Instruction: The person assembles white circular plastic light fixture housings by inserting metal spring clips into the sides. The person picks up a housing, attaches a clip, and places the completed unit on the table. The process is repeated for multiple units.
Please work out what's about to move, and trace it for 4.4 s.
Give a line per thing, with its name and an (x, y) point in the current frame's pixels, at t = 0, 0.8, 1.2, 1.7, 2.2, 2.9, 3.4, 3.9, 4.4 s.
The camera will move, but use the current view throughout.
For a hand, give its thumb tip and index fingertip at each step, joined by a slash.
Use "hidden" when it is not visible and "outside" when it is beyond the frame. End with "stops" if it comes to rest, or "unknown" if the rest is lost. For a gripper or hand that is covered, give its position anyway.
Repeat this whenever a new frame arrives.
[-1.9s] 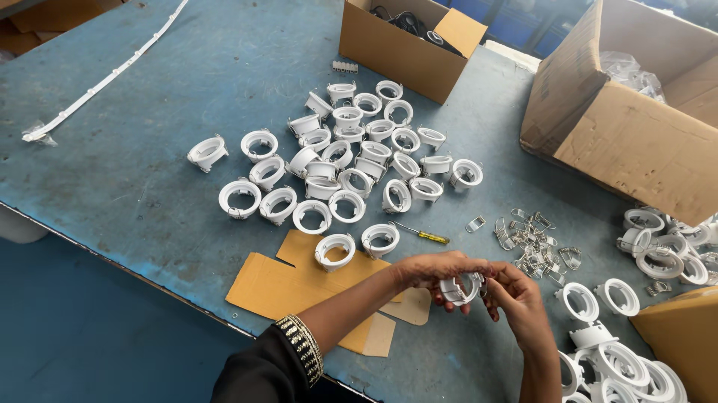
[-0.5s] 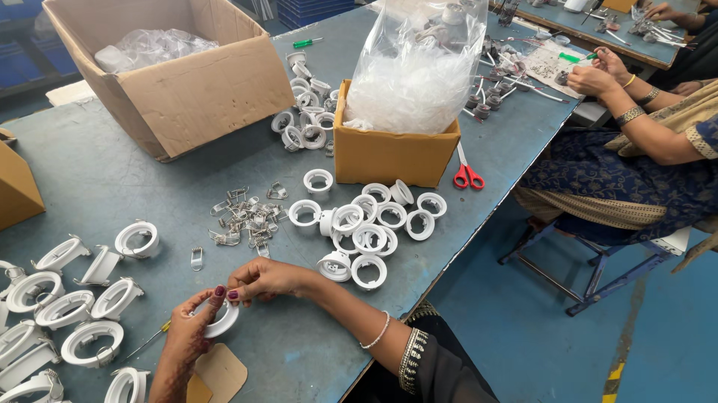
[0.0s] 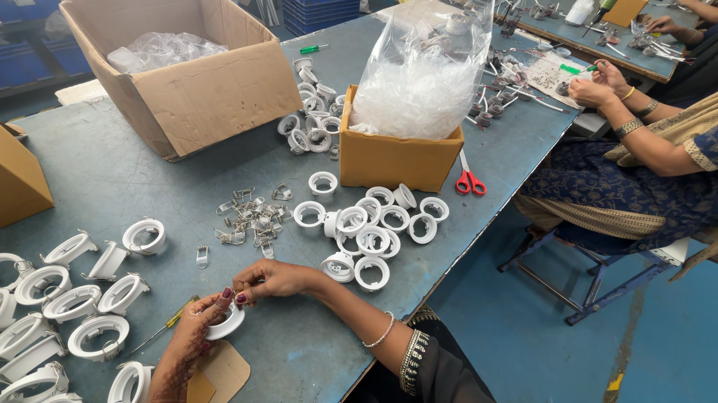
white circular plastic housing: (222, 320) (216, 314) (227, 316) (226, 321) (230, 303) (230, 289) (227, 287) (217, 294) (227, 294)
left hand: (226, 293)/(237, 304) (218, 291)/(228, 297) (221, 294)/(232, 299) (211, 290)/(250, 307) (88, 342)/(167, 257) (142, 396)/(303, 246) (277, 295)/(321, 260) (314, 369)/(295, 380) outside
right hand: (240, 301)/(251, 304) (232, 296)/(237, 305) (243, 299)/(259, 302) (243, 303)/(250, 305) (250, 288)/(257, 291) (230, 251)/(233, 259) (230, 276)/(244, 281) (232, 279)/(239, 286) (238, 280)/(246, 290)

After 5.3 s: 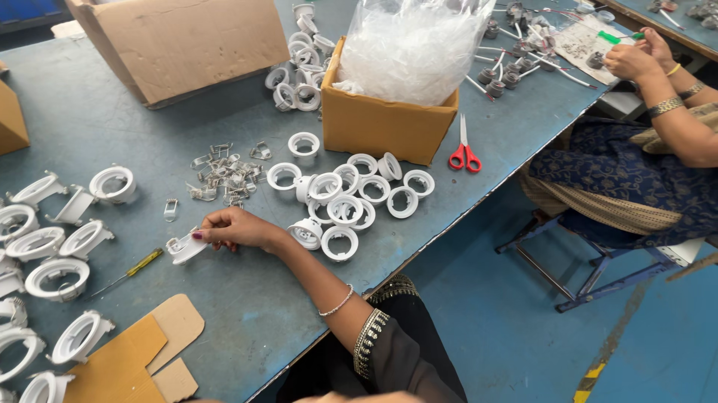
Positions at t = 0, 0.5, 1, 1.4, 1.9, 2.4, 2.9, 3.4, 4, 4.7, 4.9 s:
white circular plastic housing: (187, 247) (174, 244) (176, 251) (175, 247) (174, 250) (176, 253) (176, 254) (177, 257) stops
left hand: (208, 339)/(218, 326) (97, 247)/(111, 237) (82, 255)/(116, 286) (78, 255)/(106, 258) (93, 263)/(89, 248) (80, 258)/(88, 243) (80, 249)/(101, 242) (88, 248)/(110, 275) (80, 256)/(111, 278) (99, 253)/(117, 268) (95, 253)/(119, 274)
right hand: (197, 236)/(210, 245) (189, 231)/(199, 244) (185, 230)/(201, 248) (184, 227)/(201, 245) (182, 230)/(196, 246) (182, 233)/(198, 249) (181, 235)/(198, 250) (182, 239)/(195, 252) (183, 242)/(196, 253) stops

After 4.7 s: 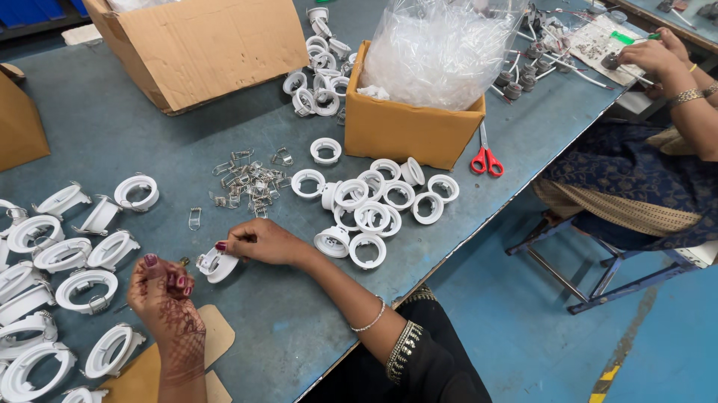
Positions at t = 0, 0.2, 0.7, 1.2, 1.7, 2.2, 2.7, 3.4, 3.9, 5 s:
white circular plastic housing: (219, 264) (219, 266) (204, 255) (207, 280) (200, 278) (202, 275) (208, 274) (210, 271) (206, 276) (207, 277)
left hand: (148, 258)/(163, 273) (144, 259)/(165, 279) (198, 252)/(200, 243) (205, 265)/(198, 261) (206, 271)/(215, 255) (207, 265)/(208, 251) (207, 264)/(209, 249) (208, 258)/(212, 246) (213, 262)/(211, 254) (205, 265)/(202, 246)
right hand: (226, 248)/(235, 259) (225, 249)/(236, 260) (223, 238)/(232, 249) (223, 253)/(235, 261) (224, 252)/(227, 259) (219, 251)/(214, 244) (218, 248)/(217, 244) (214, 246)/(219, 241) (216, 248)/(222, 246) (226, 262)/(216, 255)

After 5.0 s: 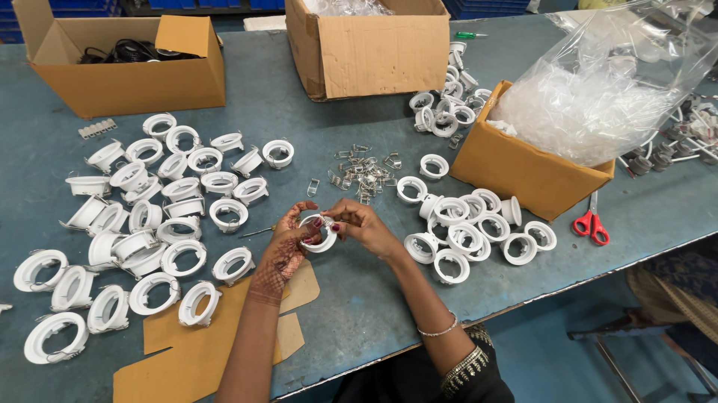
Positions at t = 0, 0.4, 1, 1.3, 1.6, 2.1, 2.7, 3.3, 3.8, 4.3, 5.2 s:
white circular plastic housing: (317, 233) (317, 233) (322, 232) (300, 207) (282, 203) (286, 206) (291, 210) (277, 204) (273, 212) stops
metal spring clip: (330, 222) (330, 224) (333, 222) (362, 206) (357, 209) (356, 215) (351, 212) (360, 205) (374, 259) (390, 322) (374, 271)
metal spring clip: (313, 187) (313, 187) (313, 187) (313, 187) (313, 187) (313, 187) (313, 187) (313, 187) (313, 187) (330, 218) (361, 276)
left hand: (318, 223)/(316, 207) (316, 221)/(316, 206) (320, 221)/(317, 207) (303, 208)/(302, 195) (286, 215)/(288, 194) (297, 219)/(296, 210) (293, 216)/(297, 205) (288, 219)/(291, 204) (316, 210)/(313, 203) (329, 191)/(316, 183) (358, 273)/(360, 273)
right hand: (334, 226)/(328, 218) (333, 226)/(325, 216) (336, 225)/(331, 218) (346, 205)/(342, 195) (343, 208)/(341, 198) (339, 213)/(338, 204) (338, 214)/(336, 206) (352, 203)/(346, 199) (422, 332)/(406, 332) (396, 308)/(384, 307) (375, 277)/(375, 275)

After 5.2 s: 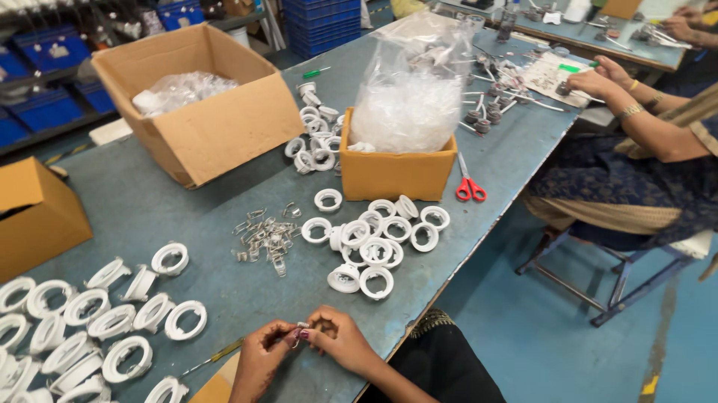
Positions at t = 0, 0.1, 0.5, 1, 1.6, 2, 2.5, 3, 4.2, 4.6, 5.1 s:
right hand: (307, 333)/(308, 329) (309, 332)/(309, 329) (309, 331)/(304, 325) (304, 335)/(299, 334) (303, 339)/(299, 338) (302, 341)/(298, 340) (303, 338)/(298, 337) (303, 338)/(298, 336) (303, 335)/(297, 331) (297, 335)/(293, 331) (301, 332)/(300, 328)

